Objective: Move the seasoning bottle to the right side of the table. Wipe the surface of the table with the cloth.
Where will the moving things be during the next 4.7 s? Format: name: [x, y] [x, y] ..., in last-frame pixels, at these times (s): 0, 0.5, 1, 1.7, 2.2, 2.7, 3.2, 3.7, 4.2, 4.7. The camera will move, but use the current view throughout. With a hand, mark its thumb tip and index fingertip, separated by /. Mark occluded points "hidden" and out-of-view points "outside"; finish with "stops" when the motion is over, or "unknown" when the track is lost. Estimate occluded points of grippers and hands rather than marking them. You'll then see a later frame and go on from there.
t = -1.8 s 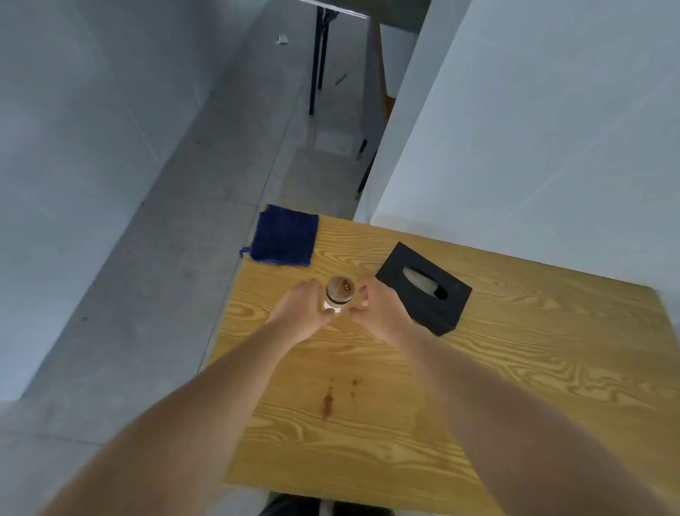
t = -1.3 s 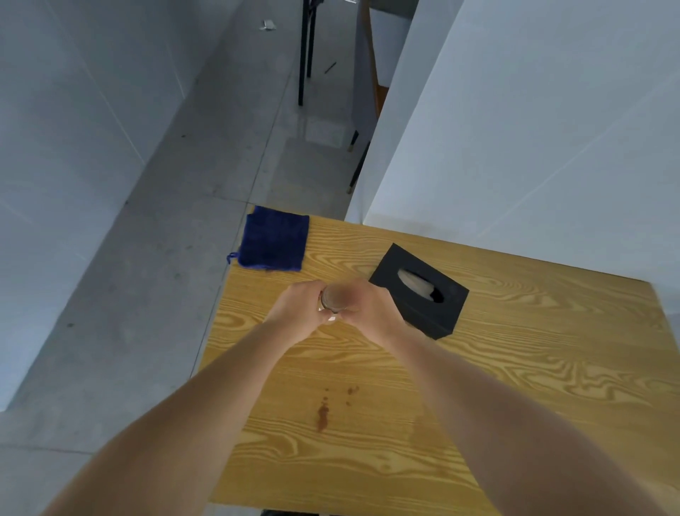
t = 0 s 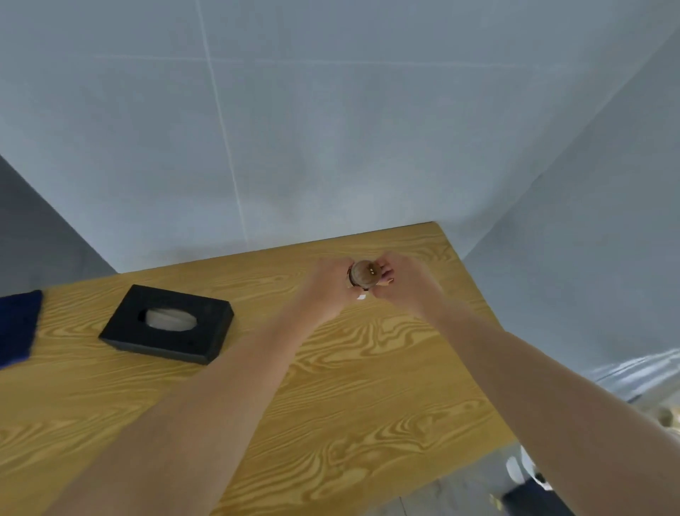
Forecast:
brown seasoning bottle: [364, 277] [426, 294] [427, 300] [428, 303] [428, 303] hidden hidden hidden hidden hidden
dark blue cloth: [17, 327] [17, 327] [17, 327] [17, 327] [17, 327] [17, 327] [11, 330] [16, 330] outside outside
left hand: [361, 293]/[356, 280] [423, 302]/[420, 294] [424, 308]/[419, 298] [292, 286]/[284, 267] [79, 328]/[73, 314] outside [8, 327]/outside [24, 317]/[3, 295] [12, 386]/outside outside
right hand: [375, 292]/[374, 272] [438, 307]/[436, 291] [437, 313]/[439, 296] [310, 284]/[317, 256] [112, 319]/[129, 290] outside/[17, 336] [12, 398]/[43, 340] [15, 397]/[49, 342] [26, 424]/[55, 368] [29, 454]/[58, 394]

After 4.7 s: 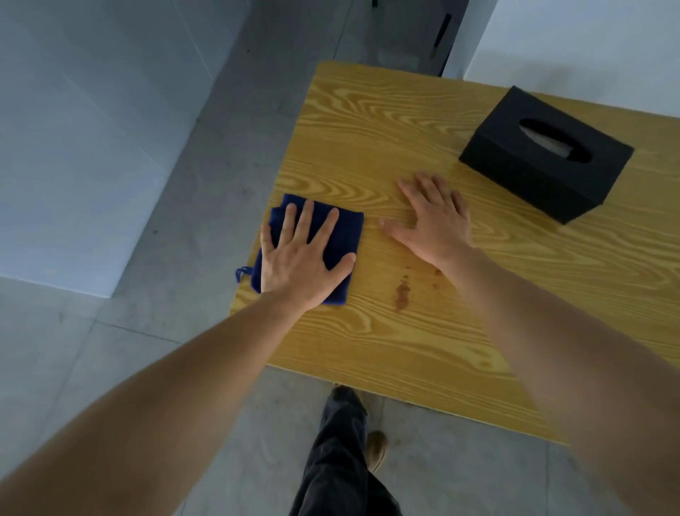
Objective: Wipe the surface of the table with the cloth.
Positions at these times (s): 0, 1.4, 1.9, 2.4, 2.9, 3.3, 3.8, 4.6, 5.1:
dark blue cloth: [308, 250] [396, 155] [392, 146] [392, 125] [404, 198] [401, 264] [394, 343] [502, 343] [454, 222]
left hand: [352, 251]/[331, 205] [402, 135]/[379, 98] [343, 155]/[324, 126] [342, 156]/[325, 127] [339, 202]/[323, 170] [335, 243]/[319, 206] [371, 262]/[356, 220] [395, 264]/[373, 221] [392, 264]/[373, 221]
right hand: [381, 219]/[404, 177] [381, 220]/[448, 170] [359, 142]/[386, 110] [352, 115]/[378, 89] [362, 192]/[389, 154] [357, 267]/[383, 219] [367, 357]/[375, 307] [512, 309]/[499, 328] [426, 221]/[441, 185]

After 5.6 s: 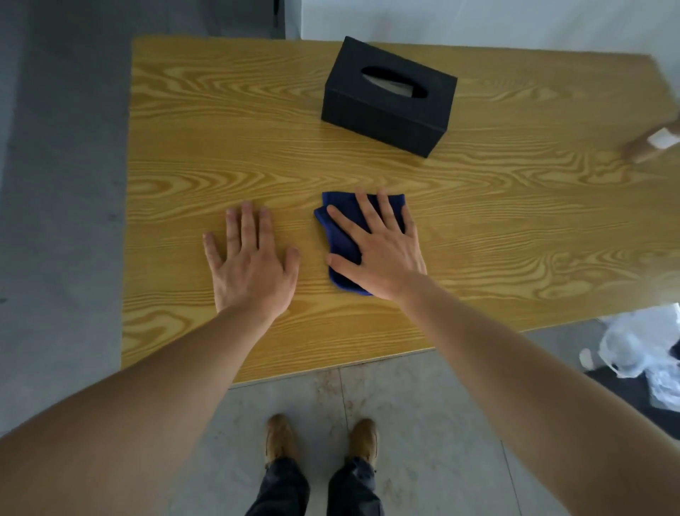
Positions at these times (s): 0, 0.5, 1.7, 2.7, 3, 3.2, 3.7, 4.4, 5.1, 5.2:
dark blue cloth: [361, 239] [384, 309] [500, 178] [444, 290] [461, 323] [486, 344] [598, 228] [522, 174] [511, 256] [516, 270]
left hand: [289, 242]/[258, 206] [311, 258]/[283, 224] [384, 262]/[354, 230] [383, 257]/[355, 233] [415, 244]/[384, 219] [446, 232]/[418, 210] [455, 245]/[425, 212] stops
right hand: [328, 254]/[334, 203] [360, 324]/[356, 275] [471, 172]/[483, 144] [442, 331]/[409, 293] [457, 348]/[425, 320] [482, 355]/[453, 338] [620, 195]/[594, 227] [495, 175]/[495, 146] [489, 274]/[480, 235] [496, 287]/[484, 250]

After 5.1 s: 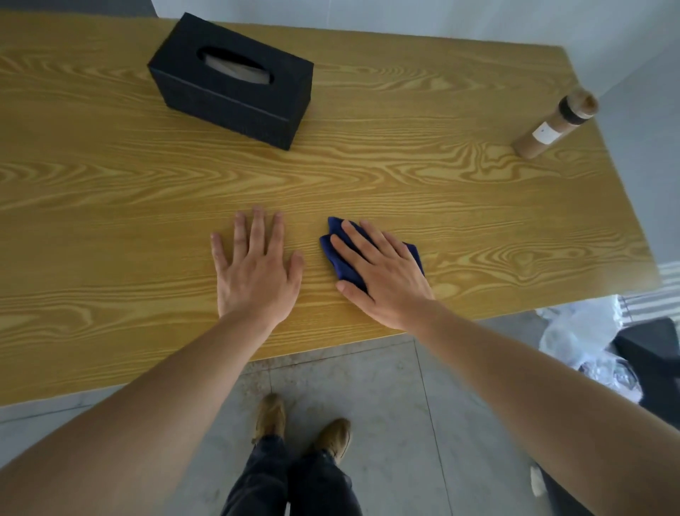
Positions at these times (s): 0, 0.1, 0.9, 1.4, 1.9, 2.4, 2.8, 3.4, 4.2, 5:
dark blue cloth: [367, 257] [370, 273] [451, 298] [468, 141] [468, 186] [443, 282] [465, 316] [500, 169] [513, 227] [601, 250]
left hand: [296, 247]/[273, 208] [296, 248]/[277, 209] [384, 234]/[362, 198] [386, 230]/[364, 196] [386, 231]/[364, 197] [384, 233]/[365, 199] [431, 230]/[415, 197] [446, 229]/[424, 196] [444, 230]/[425, 196] [497, 226]/[471, 194]
right hand: [339, 278]/[338, 235] [345, 292]/[340, 251] [444, 286]/[449, 309] [452, 132]/[448, 120] [440, 196]/[433, 166] [427, 312]/[407, 280] [464, 348]/[444, 340] [494, 166]/[483, 151] [496, 242]/[481, 211] [607, 232]/[591, 233]

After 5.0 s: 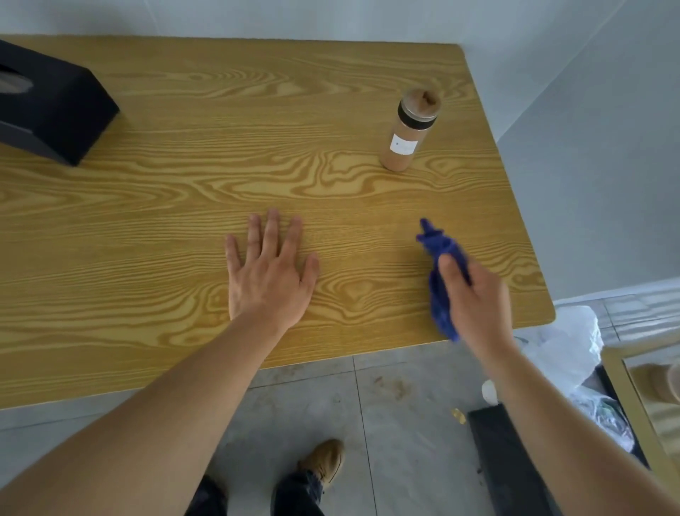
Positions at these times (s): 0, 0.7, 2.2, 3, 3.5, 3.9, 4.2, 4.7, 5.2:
dark blue cloth: [445, 279] [432, 214] outside outside outside outside outside outside outside
left hand: [314, 250]/[292, 212] [312, 250]/[291, 213] outside outside outside outside outside outside outside
right hand: [447, 257]/[436, 258] [395, 223]/[402, 191] outside outside outside outside outside outside outside

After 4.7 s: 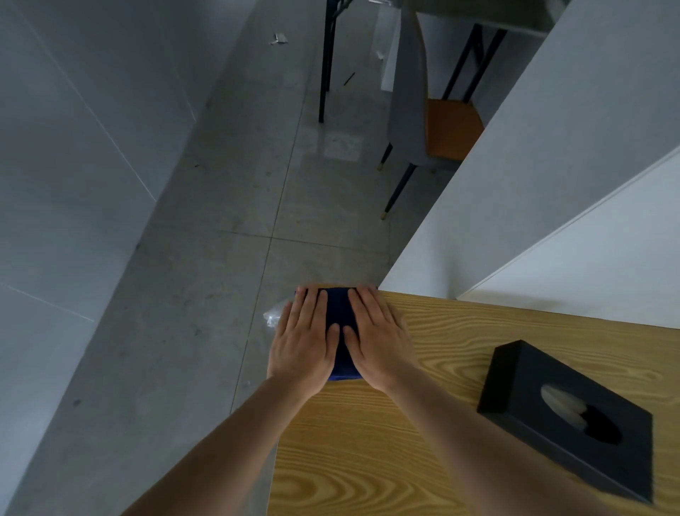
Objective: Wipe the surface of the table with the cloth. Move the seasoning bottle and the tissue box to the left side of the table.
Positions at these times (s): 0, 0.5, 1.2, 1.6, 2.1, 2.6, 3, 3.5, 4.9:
left hand: [331, 321]/[316, 286] [335, 322]/[318, 283] outside outside outside outside outside outside outside
right hand: [350, 322]/[356, 287] [354, 327]/[370, 289] outside outside outside outside outside outside outside

